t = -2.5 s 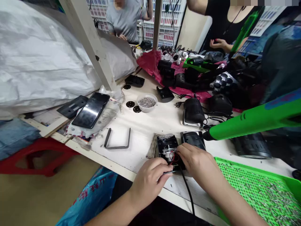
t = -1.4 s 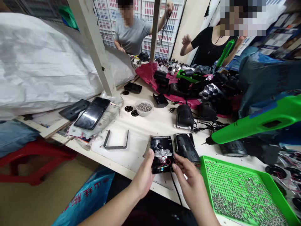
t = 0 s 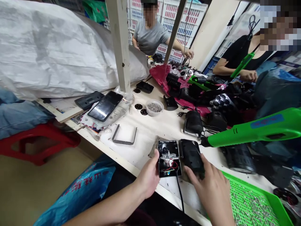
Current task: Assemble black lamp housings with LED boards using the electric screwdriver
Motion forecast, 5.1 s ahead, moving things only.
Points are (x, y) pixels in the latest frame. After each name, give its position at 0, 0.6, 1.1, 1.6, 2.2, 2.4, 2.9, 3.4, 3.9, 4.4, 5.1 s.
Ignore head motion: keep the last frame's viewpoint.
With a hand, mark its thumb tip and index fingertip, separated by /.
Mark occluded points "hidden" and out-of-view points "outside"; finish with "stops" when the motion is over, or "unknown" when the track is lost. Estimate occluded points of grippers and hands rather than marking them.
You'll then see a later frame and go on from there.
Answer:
black lamp housing with LED board: (169, 158) (169, 159) (168, 158) (168, 161) (167, 160) (170, 160) (165, 162) (164, 165) (173, 164) (173, 162) (171, 156)
black vented housing cover: (191, 157) (195, 154) (201, 157) (202, 160) (199, 162) (191, 163) (180, 161) (176, 163) (176, 161) (175, 161) (171, 154)
left hand: (156, 148)/(168, 148) (159, 148)/(170, 148) (160, 148)/(168, 149) (157, 152)/(167, 151) (153, 150)/(167, 152) (160, 151)/(170, 150) (163, 150)/(171, 152) (164, 151)/(171, 154) (184, 172)/(174, 153) (181, 166)/(174, 155) (172, 154)/(172, 152)
right hand: (186, 167)/(202, 155) (190, 166)/(205, 154) (192, 173)/(209, 156) (193, 174)/(210, 159) (191, 178)/(209, 162) (182, 180)/(204, 162) (172, 180)/(193, 161) (172, 182)/(190, 163) (172, 182)/(189, 163) (173, 184)/(185, 165) (185, 182)/(183, 189)

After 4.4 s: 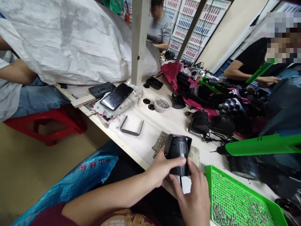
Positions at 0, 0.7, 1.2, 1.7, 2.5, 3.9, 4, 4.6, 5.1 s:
black lamp housing with LED board: (177, 156) (175, 150) (177, 155) (189, 171) (187, 170) (178, 150) (174, 145) (172, 146) (175, 151)
black vented housing cover: (179, 154) (176, 149) (178, 154) (189, 170) (187, 168) (178, 150) (174, 144) (173, 146) (175, 151)
left hand: (186, 160)/(178, 149) (177, 148)/(176, 147) (183, 159)/(180, 149) (192, 196)/(188, 156) (192, 190)/(187, 156) (182, 155)/(179, 148) (175, 145)/(176, 147) (174, 150)/(175, 146) (168, 151)/(182, 152)
right hand: (175, 175)/(189, 159) (187, 176)/(183, 181) (190, 169)/(182, 158) (202, 159)/(197, 156) (201, 152)/(187, 148) (184, 167)/(182, 157) (182, 167)/(182, 159) (184, 173)/(180, 177) (216, 169)/(212, 163)

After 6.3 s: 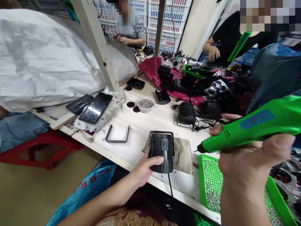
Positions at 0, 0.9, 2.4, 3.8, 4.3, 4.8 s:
black lamp housing with LED board: (161, 152) (166, 154) (165, 152) (168, 156) (165, 160) (163, 158)
black vented housing cover: (161, 152) (166, 154) (165, 152) (168, 155) (165, 160) (163, 156)
green electric screwdriver: (254, 127) (247, 157) (258, 218) outside (243, 220) (249, 208)
left hand: (164, 159)/(163, 145) (172, 161)/(167, 147) (169, 158)/(164, 146) (172, 161)/(169, 148) (162, 157)/(165, 150) (159, 154)/(165, 155)
right hand: (292, 136)/(233, 118) outside/(236, 138) unknown

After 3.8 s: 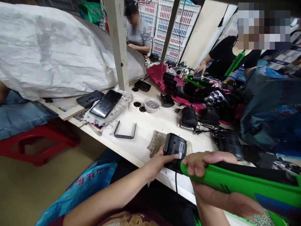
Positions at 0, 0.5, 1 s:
left hand: (179, 155)/(175, 146) (170, 151)/(170, 147) (169, 147)/(171, 151)

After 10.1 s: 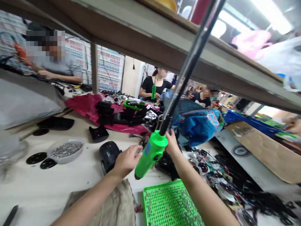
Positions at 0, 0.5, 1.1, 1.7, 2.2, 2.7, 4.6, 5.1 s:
right hand: (163, 129)/(164, 127) (158, 140)/(158, 137) (161, 159)/(163, 161) (180, 143)/(174, 148) (177, 152)/(171, 157) (180, 148)/(175, 153) (158, 147)/(156, 150) (163, 151)/(162, 147)

